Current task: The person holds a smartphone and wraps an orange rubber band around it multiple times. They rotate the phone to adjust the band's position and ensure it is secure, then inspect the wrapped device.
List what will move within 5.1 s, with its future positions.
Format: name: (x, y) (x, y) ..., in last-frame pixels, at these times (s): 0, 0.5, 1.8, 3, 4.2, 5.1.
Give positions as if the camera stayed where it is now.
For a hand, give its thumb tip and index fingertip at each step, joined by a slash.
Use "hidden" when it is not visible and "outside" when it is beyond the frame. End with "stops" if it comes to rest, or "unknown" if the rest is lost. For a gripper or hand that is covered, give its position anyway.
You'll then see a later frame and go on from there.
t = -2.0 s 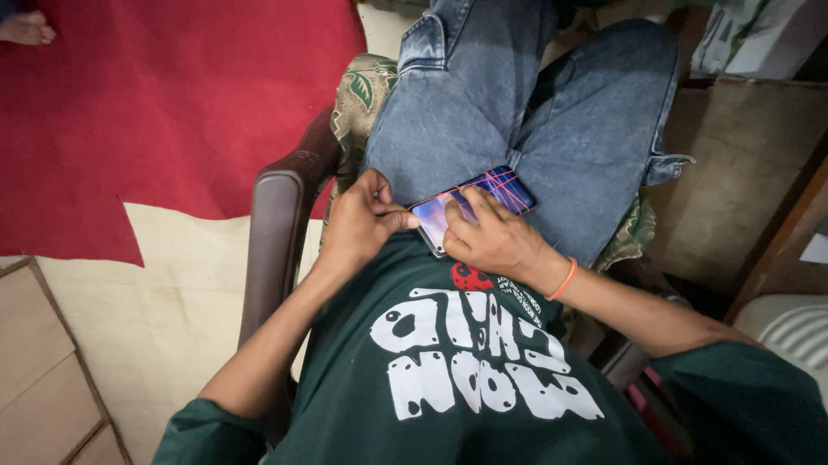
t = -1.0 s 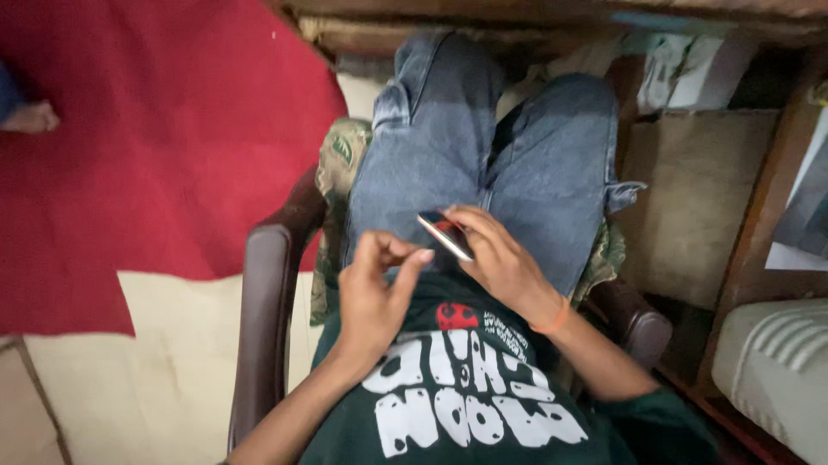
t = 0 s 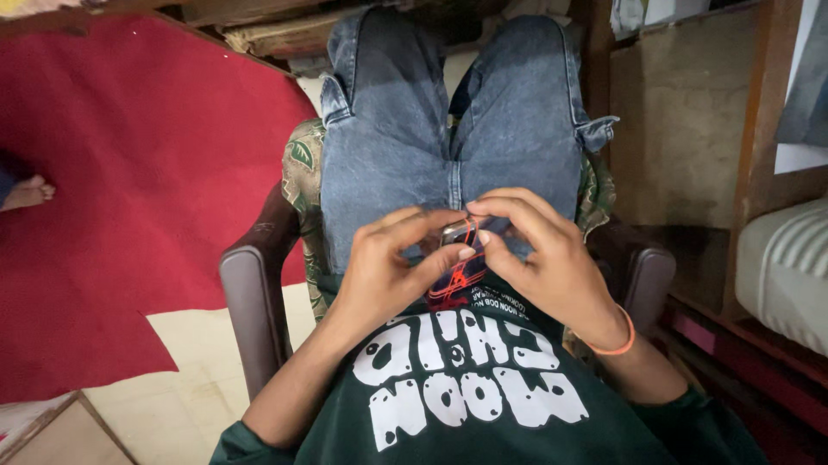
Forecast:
blue smartphone wrapped in orange rubber band: (462, 258) (460, 255) (566, 114) (577, 150) (579, 157) (662, 131)
left hand: (465, 253)/(462, 214) (466, 248)/(462, 211) (503, 264)/(465, 228) (609, 271)/(584, 217) (602, 294)/(597, 255) (529, 198)/(492, 140)
right hand: (485, 237)/(476, 205) (480, 226)/(474, 202) (630, 22)/(611, 6) (577, 91)/(562, 88) (579, 110)/(557, 97) (794, 152)/(822, 123)

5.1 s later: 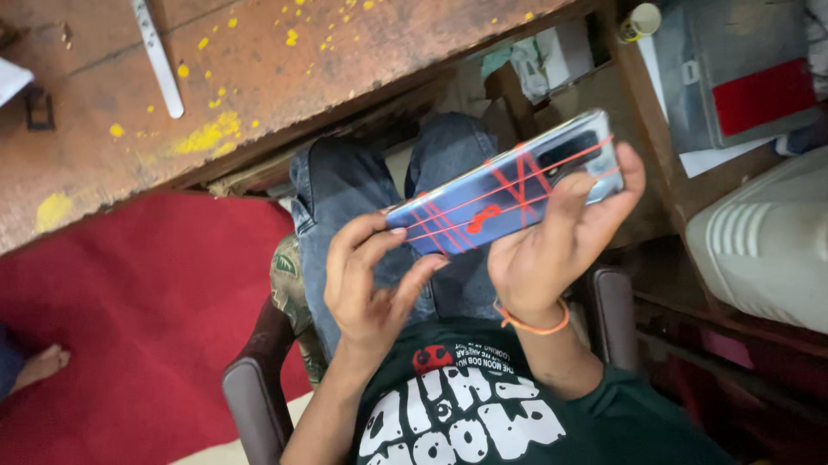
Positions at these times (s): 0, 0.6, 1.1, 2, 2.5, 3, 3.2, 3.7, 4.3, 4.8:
blue smartphone wrapped in orange rubber band: (502, 191) (496, 191) (493, 188) (478, 193) (463, 201) (492, 190) (514, 198) (504, 211) (484, 232) (502, 254)
left hand: (441, 262)/(387, 232) (416, 242)/(395, 232) (424, 254)/(405, 244) (442, 298)/(392, 279) (464, 289)/(428, 271) (429, 284)/(398, 263) (426, 277)/(397, 260) (420, 276)/(393, 263) (415, 282)/(397, 265) (446, 352)/(381, 287)
right hand: (585, 184)/(606, 155) (557, 193)/(588, 165) (562, 182)/(585, 160) (539, 141)/(510, 132) (493, 142)/(469, 146) (579, 171)/(561, 143) (607, 198)/(608, 150) (603, 215)/(622, 170) (596, 231)/(602, 195) (600, 220)/(592, 184)

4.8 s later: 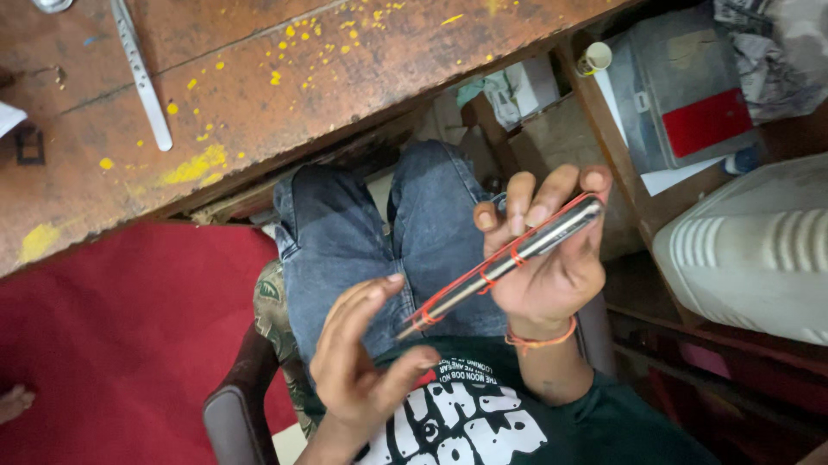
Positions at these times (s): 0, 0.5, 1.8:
blue smartphone wrapped in orange rubber band: (502, 262) (488, 253) (418, 202)
left hand: (447, 357)/(387, 293) (451, 325)/(431, 310) (401, 313)/(385, 263)
right hand: (592, 231)/(584, 198) (562, 220)/(516, 151) (421, 268)/(385, 222)

